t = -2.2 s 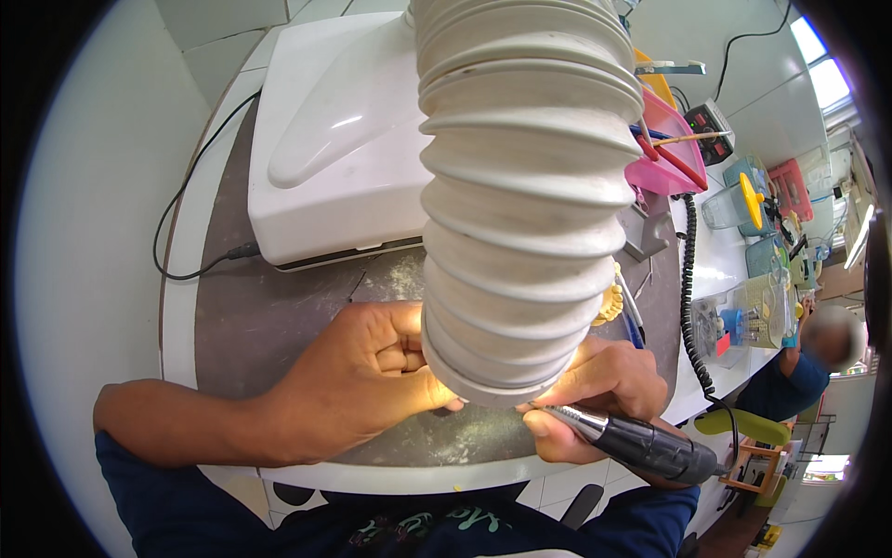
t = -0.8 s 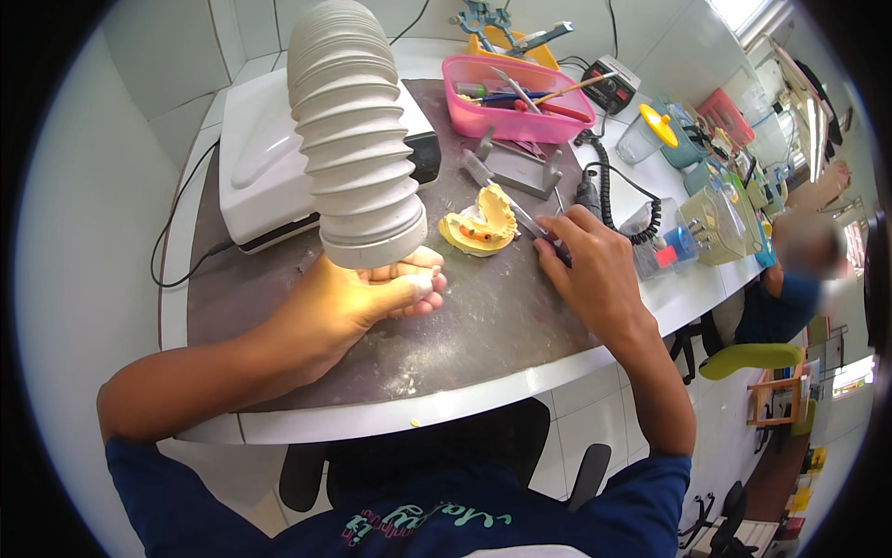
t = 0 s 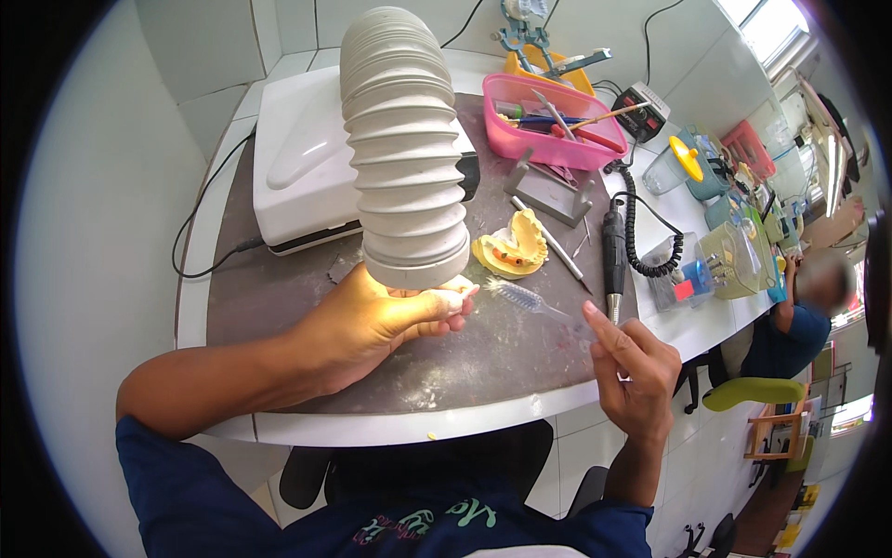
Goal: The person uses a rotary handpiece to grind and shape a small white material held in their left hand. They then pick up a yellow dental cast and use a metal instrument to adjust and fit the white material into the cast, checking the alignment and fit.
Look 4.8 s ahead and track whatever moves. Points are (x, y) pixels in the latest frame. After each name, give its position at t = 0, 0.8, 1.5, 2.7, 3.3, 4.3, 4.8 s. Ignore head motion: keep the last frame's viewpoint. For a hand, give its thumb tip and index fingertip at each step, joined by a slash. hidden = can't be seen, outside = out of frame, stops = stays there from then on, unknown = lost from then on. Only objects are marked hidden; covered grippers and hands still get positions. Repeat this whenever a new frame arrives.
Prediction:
clear and blue toothbrush: (564, 319) (571, 262) (564, 257) stops
yellow dental cast: (511, 248) (511, 248) (482, 302) (493, 303) (502, 310) (497, 312) (495, 319)
small white dental bridge: (471, 290) (456, 292) (449, 296) hidden (482, 306) stops
left hand: (459, 303)/(464, 278) (450, 296)/(462, 277) (445, 300)/(455, 280) (469, 337)/(469, 323) (475, 320)/(479, 304) (472, 314)/(467, 285) (474, 321)/(469, 301)
right hand: (591, 349)/(584, 305) (549, 285)/(576, 208) (491, 338)/(507, 253) (481, 342)/(509, 256) (488, 343)/(509, 272) (489, 339)/(507, 274) (482, 350)/(506, 282)

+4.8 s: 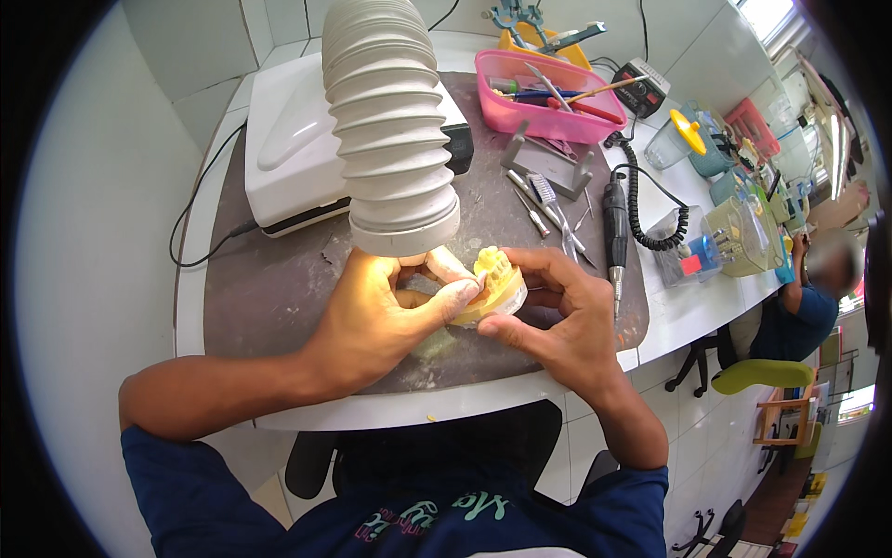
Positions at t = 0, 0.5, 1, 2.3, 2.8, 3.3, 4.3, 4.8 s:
yellow dental cast: (492, 289) (479, 288) (485, 289) (470, 295) (471, 293) (470, 294) (475, 296) (470, 307)
small white dental bridge: (479, 283) hidden hidden (478, 284) (478, 279) (480, 281) (490, 282) (486, 302)
small metal screwdriver: (534, 218) (534, 218) (534, 218) (534, 218) (534, 218) (534, 218) (529, 209) (547, 274)
left hand: (471, 293)/(466, 273) (470, 326)/(474, 310) (469, 327)/(467, 317) (453, 324)/(474, 277) (455, 322)/(475, 267) (458, 330)/(472, 255) (458, 329)/(475, 266) (452, 344)/(485, 294)
right hand: (481, 325)/(505, 253) (510, 266)/(525, 244) (484, 201)/(496, 194) (509, 263)/(507, 254) (510, 259)/(510, 254) (506, 268)/(507, 262) (547, 226)/(547, 209) (577, 264)/(568, 250)

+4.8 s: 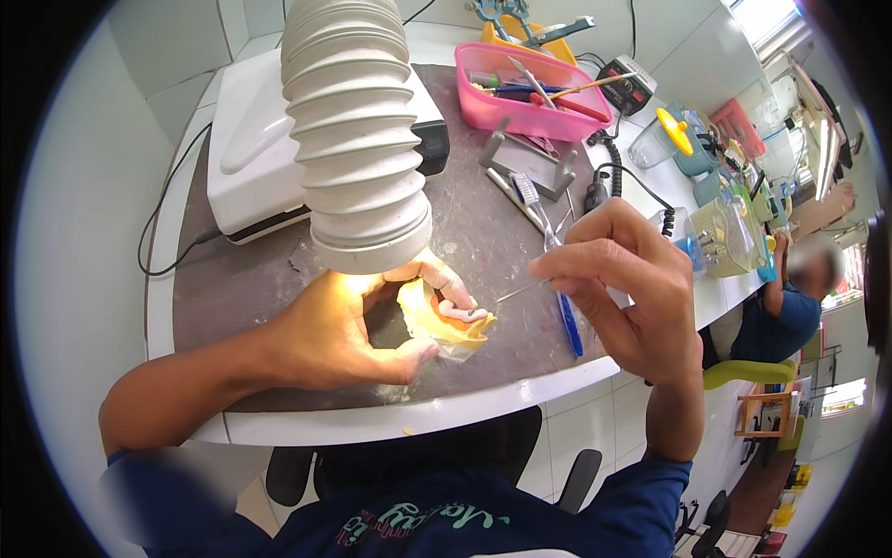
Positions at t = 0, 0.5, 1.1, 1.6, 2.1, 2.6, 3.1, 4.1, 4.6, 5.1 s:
small white dental bridge: (461, 312) (461, 312) (462, 313) (465, 312) (468, 310) (472, 307) (470, 305) (465, 318) (476, 283) hidden
small metal screwdriver: (527, 286) (508, 293) (504, 291) (510, 284) (504, 278) (504, 280) (499, 284) (503, 240) (478, 238) (478, 238)
left hand: (426, 356)/(460, 304) (423, 355)/(461, 305) (424, 356)/(461, 310) (430, 357)/(462, 301) (432, 351)/(462, 302) (431, 346)/(461, 291) (421, 334)/(460, 284) (436, 358)/(464, 257) (431, 347)/(457, 250) (430, 338)/(453, 274)
right hand: (559, 274)/(550, 260) (539, 285)/(524, 272) (534, 282)/(515, 271) (530, 281)/(526, 269) (512, 266)/(529, 265) (505, 262)/(530, 263) (507, 271)/(526, 262) (514, 247)/(506, 232) (493, 299)/(487, 285) (510, 278)/(510, 262)

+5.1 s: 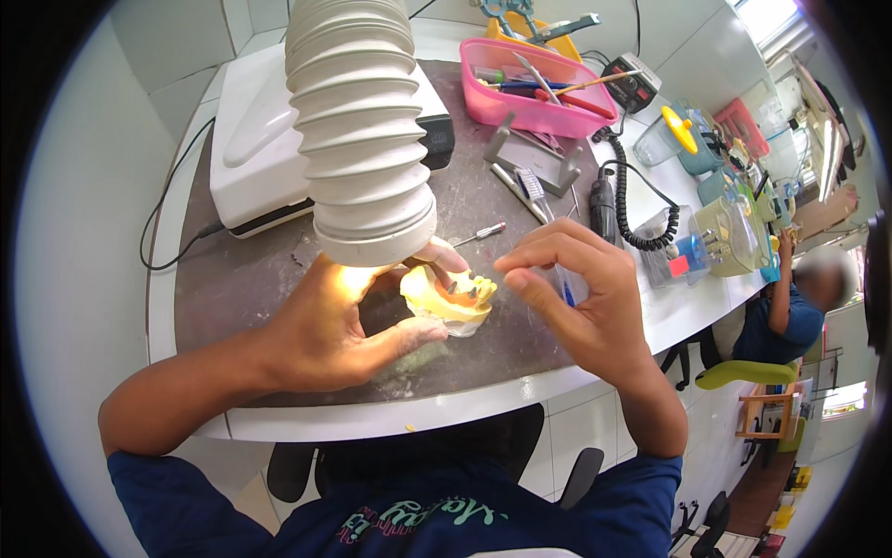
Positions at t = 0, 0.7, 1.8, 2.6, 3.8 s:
yellow dental cast: (447, 300) (444, 293) (460, 321) (443, 306) (438, 295)
small metal screwdriver: (482, 234) (482, 234) (482, 234) (482, 234) (503, 287)
left hand: (434, 333)/(457, 269) (428, 325)/(453, 255) (451, 350)/(470, 294) (418, 359)/(451, 327) (432, 304)/(451, 253)
right hand: (514, 273)/(514, 258) (480, 324)/(489, 272) (480, 359)/(500, 275) (540, 270)/(537, 253) (525, 291)/(517, 275)

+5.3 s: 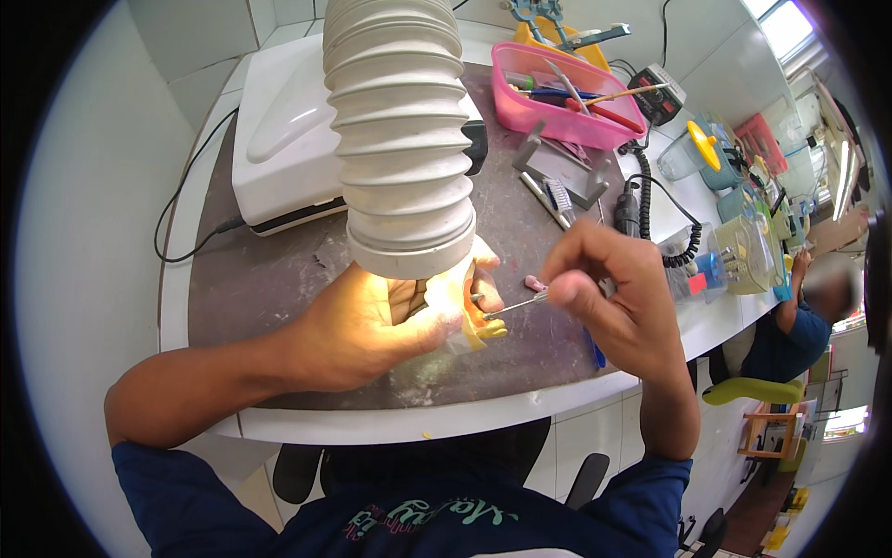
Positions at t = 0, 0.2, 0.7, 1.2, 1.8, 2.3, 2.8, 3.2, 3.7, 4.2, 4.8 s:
small metal screwdriver: (532, 300) (534, 293) (536, 292) (541, 289) (548, 297) (539, 304) (539, 302) (538, 305) (543, 306) (571, 267) (527, 250)
right hand: (529, 284)/(549, 277) (534, 298)/(552, 287) (539, 303)/(552, 288) (544, 297)/(551, 280) (552, 306)/(558, 287) (545, 308)/(551, 294) (537, 306)/(550, 311) (536, 313)/(552, 299) (555, 313)/(559, 296) (582, 274)/(582, 261) (530, 292)/(536, 286)

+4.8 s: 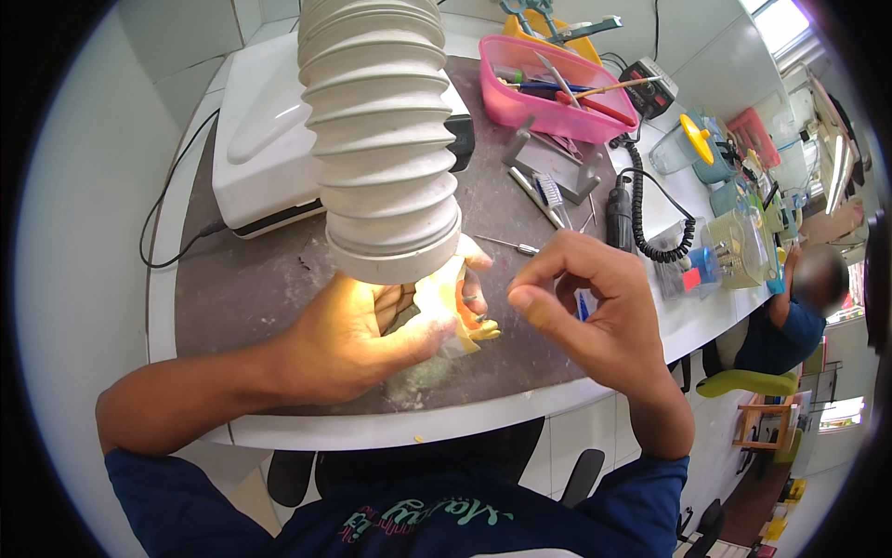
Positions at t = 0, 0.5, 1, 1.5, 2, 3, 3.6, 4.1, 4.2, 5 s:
yellow dental cast: (457, 310) (450, 310) (449, 310) (458, 317) (460, 315) (431, 325) (428, 346) (430, 342) (430, 336) (440, 339)
small white dental bridge: (527, 283) (527, 283) (527, 283) (527, 283) (527, 283) (527, 283) (527, 283) (527, 283) (527, 283) (452, 309)
left hand: (457, 328)/(479, 260) (458, 338)/(476, 256) (456, 339)/(475, 255) (474, 351)/(494, 276) (481, 352)/(493, 272) (437, 373)/(424, 289) (436, 392)/(438, 318) (434, 386)/(440, 316) (435, 383)/(438, 308) (445, 380)/(432, 286)
right hand: (522, 292)/(528, 285) (497, 318)/(505, 319) (498, 320)/(507, 322) (505, 339)/(513, 336) (507, 333)/(507, 330) (479, 374)/(503, 286) (460, 377)/(475, 302) (570, 295)/(577, 270) (548, 288)/(555, 270) (487, 312)/(479, 302)

